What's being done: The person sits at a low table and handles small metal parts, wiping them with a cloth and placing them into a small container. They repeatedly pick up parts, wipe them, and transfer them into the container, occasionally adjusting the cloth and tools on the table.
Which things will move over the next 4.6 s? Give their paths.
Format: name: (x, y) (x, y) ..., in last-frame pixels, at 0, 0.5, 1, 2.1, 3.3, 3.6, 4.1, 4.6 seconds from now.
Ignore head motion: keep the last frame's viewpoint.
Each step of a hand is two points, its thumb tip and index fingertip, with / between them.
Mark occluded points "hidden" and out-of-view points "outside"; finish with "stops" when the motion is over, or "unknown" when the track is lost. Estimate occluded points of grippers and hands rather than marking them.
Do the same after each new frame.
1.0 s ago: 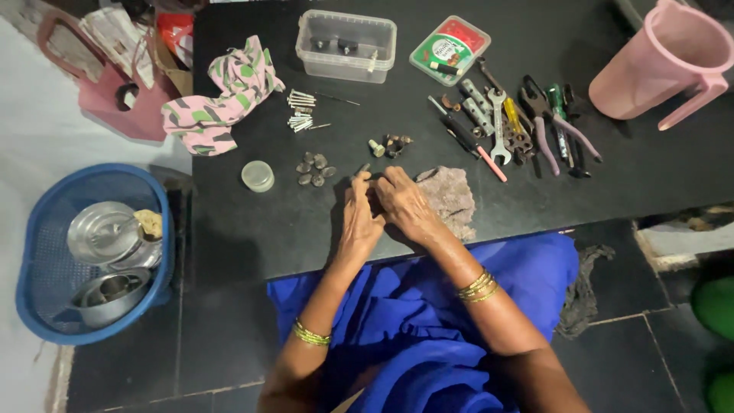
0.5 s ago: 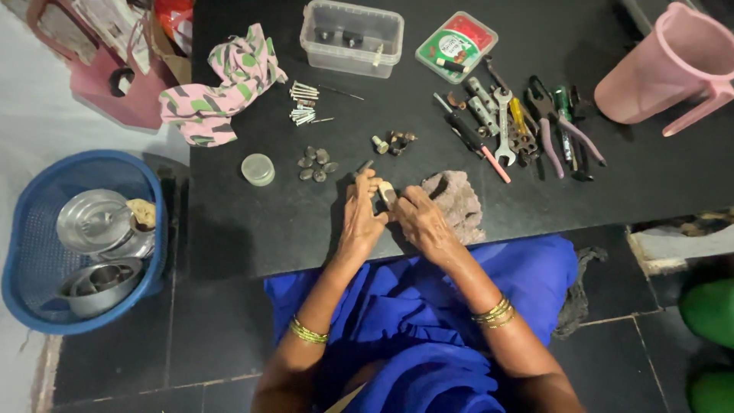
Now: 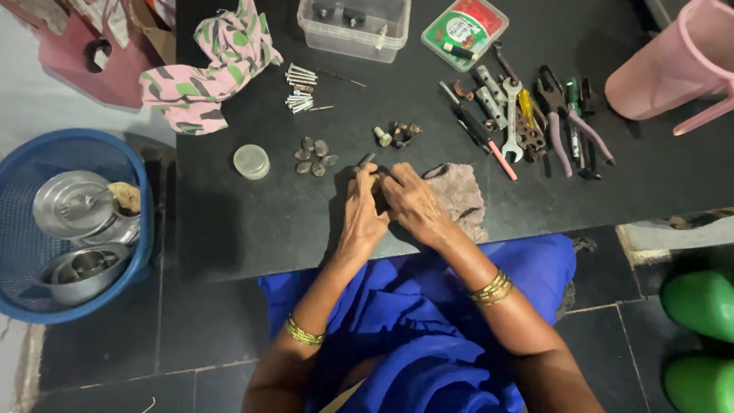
small flat metal piece: (380, 194) (381, 192) (391, 195) (422, 194) (410, 209) (408, 205) stops
left hand: (391, 208)/(374, 164) (389, 211)/(373, 162) (394, 218)/(386, 175) (422, 217)/(411, 175) (418, 224)/(412, 190) (407, 221)/(409, 190) (411, 223)/(407, 185) (411, 225)/(404, 183)
right hand: (393, 206)/(389, 190) (390, 200)/(387, 181) (405, 218)/(404, 209) (435, 196)/(437, 187) (421, 209)/(419, 195) (418, 217)/(422, 204) (424, 236)/(424, 221) (436, 225)/(434, 221)

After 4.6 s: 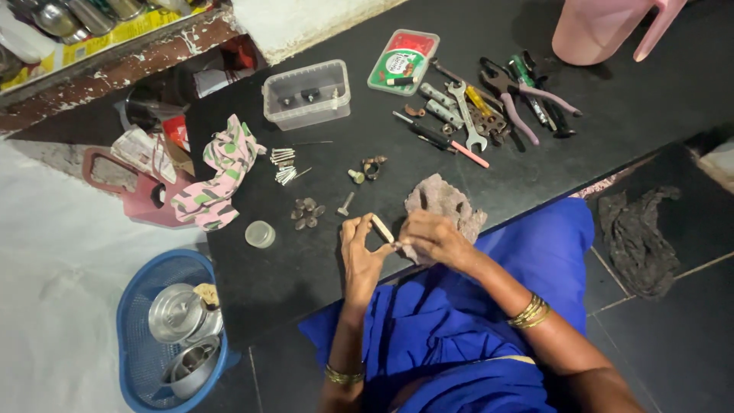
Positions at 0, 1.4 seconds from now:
small flat metal piece: (382, 228) (367, 236)
left hand: (395, 247)/(372, 214) (383, 252)/(340, 213)
right hand: (406, 242)/(404, 239) (374, 242)/(369, 231)

